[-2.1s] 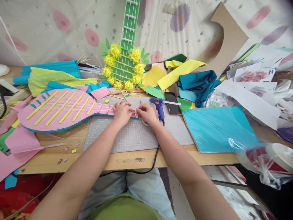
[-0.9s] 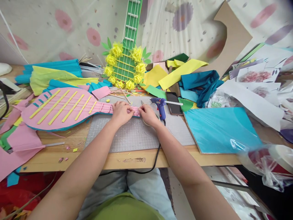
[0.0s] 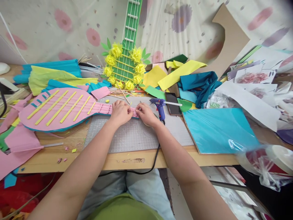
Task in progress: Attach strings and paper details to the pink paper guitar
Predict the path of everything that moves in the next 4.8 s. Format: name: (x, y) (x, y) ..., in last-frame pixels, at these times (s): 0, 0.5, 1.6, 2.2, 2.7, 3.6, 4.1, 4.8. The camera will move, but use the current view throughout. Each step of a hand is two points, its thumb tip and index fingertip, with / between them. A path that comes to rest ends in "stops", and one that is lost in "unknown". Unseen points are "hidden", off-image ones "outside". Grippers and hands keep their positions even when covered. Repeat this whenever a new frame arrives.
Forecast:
pink paper guitar: (71, 109) (70, 109) (101, 69) (93, 82) stops
left hand: (131, 111)/(129, 114) (131, 112)/(128, 114) (119, 102)/(127, 103) (119, 110)/(119, 111) (123, 115)/(123, 112) (124, 112)/(121, 114) stops
right hand: (137, 111)/(137, 112) (134, 112)/(136, 115) (130, 113)/(130, 114) (127, 112)/(128, 113) (125, 112)/(126, 113) stops

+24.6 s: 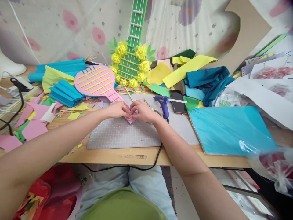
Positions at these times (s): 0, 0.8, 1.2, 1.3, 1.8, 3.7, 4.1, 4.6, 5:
pink paper guitar: (100, 85) (100, 85) (100, 86) (101, 85) (99, 85) (123, 44) (129, 42) stops
left hand: (130, 117)/(130, 118) (131, 116)/(130, 116) (131, 116)/(129, 116) (131, 116)/(129, 115) (128, 113)/(128, 113) (119, 87)/(122, 81) (123, 86)/(123, 81) (125, 98)/(124, 98) (125, 99)/(125, 101)
right hand: (130, 117)/(131, 117) (132, 116)/(131, 117) (132, 116)/(131, 117) (130, 117)/(131, 117) (132, 113)/(131, 115) (125, 104)/(124, 104) (130, 101)/(128, 102) (128, 102)/(126, 103) (126, 102)/(125, 104)

